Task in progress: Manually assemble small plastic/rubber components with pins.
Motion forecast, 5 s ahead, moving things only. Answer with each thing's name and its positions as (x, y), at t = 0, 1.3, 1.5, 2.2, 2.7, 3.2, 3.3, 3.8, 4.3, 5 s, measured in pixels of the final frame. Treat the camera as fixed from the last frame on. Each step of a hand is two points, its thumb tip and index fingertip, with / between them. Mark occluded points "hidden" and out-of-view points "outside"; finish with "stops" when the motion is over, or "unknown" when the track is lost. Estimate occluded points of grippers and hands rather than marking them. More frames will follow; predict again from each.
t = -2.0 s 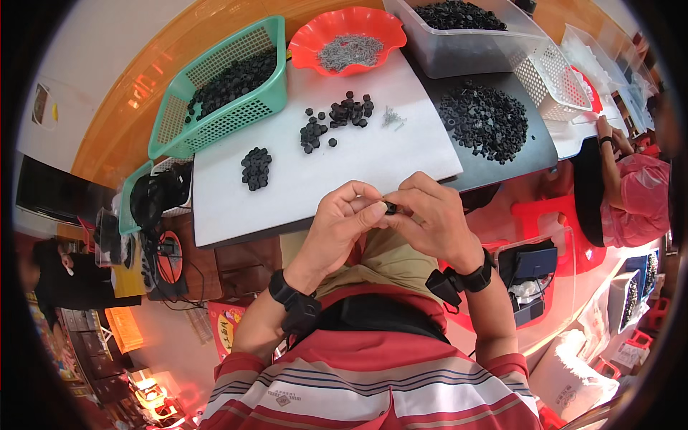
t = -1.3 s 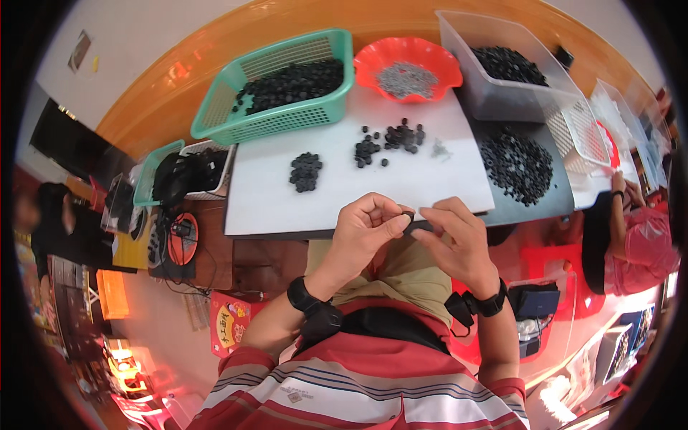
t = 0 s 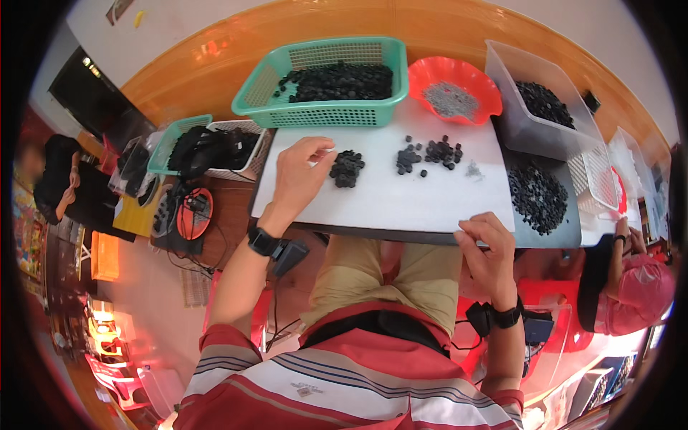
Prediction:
small black plastic insert: hidden (454, 178) (424, 210) (429, 216) (433, 220) (433, 215) (431, 213) (436, 213) (440, 220) (441, 225)
left hand: (331, 155)/(330, 144) (264, 155)/(263, 147) (400, 205)/(405, 195) (424, 221)/(428, 213) (428, 223)/(432, 215) (431, 222)/(435, 211) (431, 220)/(435, 209) (435, 218)/(438, 206) (440, 228)/(437, 206) (442, 232)/(439, 211)
right hand: (459, 234)/(461, 225) (453, 185)/(458, 168) (427, 219)/(433, 200) (479, 181)/(486, 182) (476, 183)/(481, 184) (476, 185)/(483, 184) (476, 186)/(482, 185) (451, 211)/(456, 206) (449, 219)/(455, 214) (453, 234)/(449, 223)

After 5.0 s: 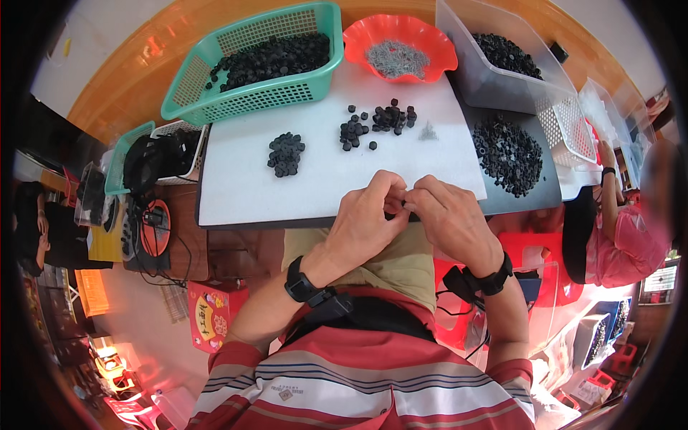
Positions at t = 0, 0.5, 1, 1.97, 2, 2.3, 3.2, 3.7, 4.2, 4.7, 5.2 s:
small black plastic insert: (403, 202) (397, 193) stops
left hand: (406, 210)/(398, 187) (395, 202)/(399, 187) (385, 194)/(389, 186) (397, 194)/(390, 182) (397, 193)/(390, 182) (393, 193)/(393, 185) (397, 197)/(390, 179) stops
right hand: (419, 211)/(412, 200) (416, 128)/(412, 122) (429, 148)/(428, 148) (412, 183)/(413, 178) (409, 184)/(411, 179) (407, 186)/(408, 180) (412, 190)/(411, 185) (420, 203)/(416, 190) (419, 206)/(404, 186) (410, 117)/(399, 104) (405, 122)/(397, 111)

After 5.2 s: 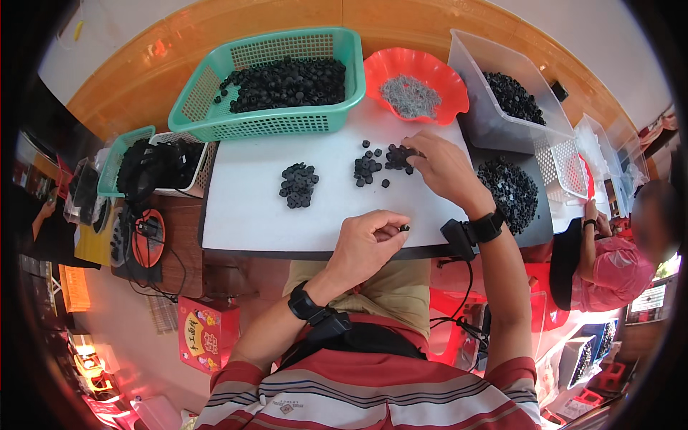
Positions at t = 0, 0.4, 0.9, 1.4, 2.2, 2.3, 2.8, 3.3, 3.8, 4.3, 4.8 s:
small black plastic insert: (404, 228) (400, 222) (405, 211) (416, 221) (442, 218) (445, 219) (451, 224) (441, 222) (436, 220) (433, 222) (435, 226)
round black plastic cap: (410, 170) (410, 187) (411, 189) (411, 189) (411, 189) (411, 189) (411, 196) (424, 211) (424, 216) (426, 218) (433, 224)
left hand: (403, 236)/(405, 221) (399, 230)/(401, 218) (402, 219)/(400, 206) (404, 221)/(408, 212) (407, 211)/(406, 198) (405, 207)/(408, 193) (408, 202)/(411, 191) (412, 210)/(418, 201) (408, 210)/(417, 204) (410, 214)/(420, 208) (419, 222)/(426, 215)
right hand: (415, 161)/(409, 149) (412, 198)/(411, 181) (414, 227)/(414, 205) (415, 231)/(419, 215) (435, 226)/(446, 211) (438, 226)/(449, 213) (446, 232)/(453, 220) (438, 229)/(446, 216) (432, 227)/(442, 214) (428, 231)/(439, 217) (430, 234)/(441, 218)

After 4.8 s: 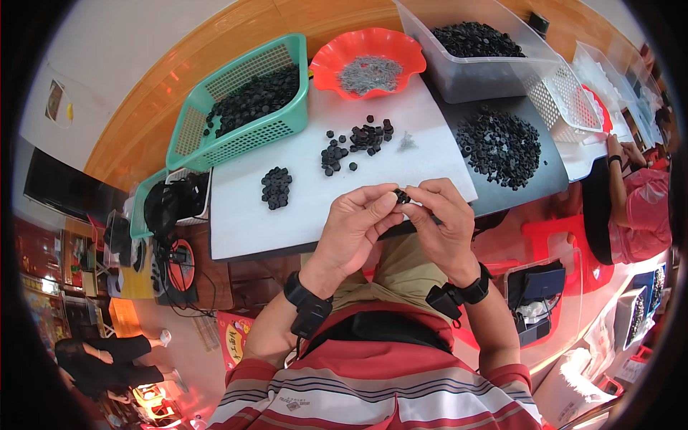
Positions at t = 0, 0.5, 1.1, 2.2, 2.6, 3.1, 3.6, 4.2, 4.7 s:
small black plastic insert: (405, 198) (407, 200) (406, 203) (408, 212) (406, 215) (401, 225) (327, 182) hidden hidden
round black plastic cap: (399, 196) (402, 197) (403, 200) (406, 210) (403, 214) (398, 225) (326, 182) hidden hidden
left hand: (385, 197)/(395, 188) (390, 200)/(398, 191) (392, 202)/(400, 191) (399, 214)/(406, 203) (395, 217)/(401, 207) (392, 227)/(389, 213) (329, 188)/(321, 181) (235, 124)/(227, 115) (290, 183)/(288, 171)
right hand: (403, 207)/(406, 188) (405, 208)/(408, 191) (409, 209)/(408, 193) (406, 218)/(409, 204) (403, 223)/(405, 205) (394, 238)/(393, 221) (413, 186)/(414, 172) (416, 176)/(418, 169) (412, 172)/(414, 166)

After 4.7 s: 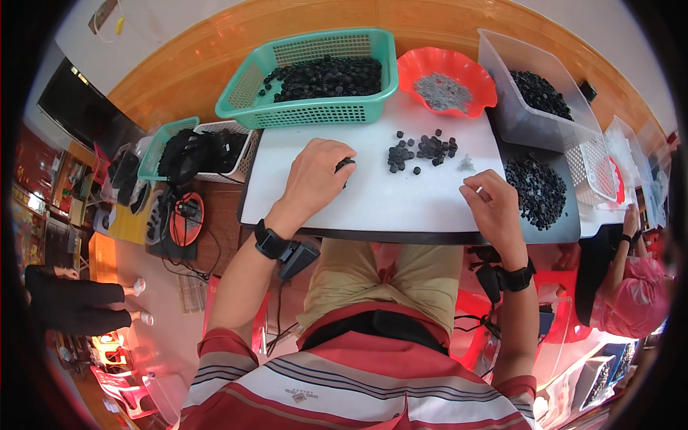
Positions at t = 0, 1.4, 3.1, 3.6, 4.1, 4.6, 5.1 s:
small black plastic insert: hidden (406, 204) (426, 207) (429, 211) (426, 205) stops
left hand: (349, 167)/(350, 155) (412, 206)/(413, 200) (426, 215)/(421, 190) (431, 219)/(426, 197) (427, 213)/(430, 192) (427, 214)/(429, 199) (427, 212)/(429, 198)
right hand: (466, 190)/(469, 185) (471, 174)/(469, 170) (439, 207)/(438, 199) (438, 215)/(436, 206) (454, 184)/(450, 168) (435, 158)/(435, 144) (436, 161)/(438, 152)

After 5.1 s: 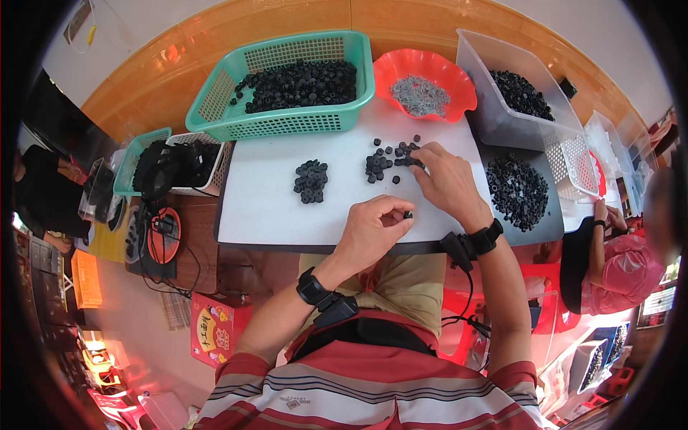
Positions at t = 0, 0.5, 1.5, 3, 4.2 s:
small black plastic insert: (407, 214) (407, 214) (413, 209) (424, 215) (450, 212)
round black plastic cap: hidden (417, 167) (415, 185) (415, 185) (420, 193)
left hand: (409, 222)/(410, 208) (408, 222)/(408, 209) (403, 209)/(403, 197) (414, 206)/(419, 206) (419, 202)/(419, 188)
right hand: (416, 169)/(417, 159) (417, 174)/(415, 162) (415, 222)/(413, 201) (419, 221)/(428, 208) (444, 218)/(454, 208)

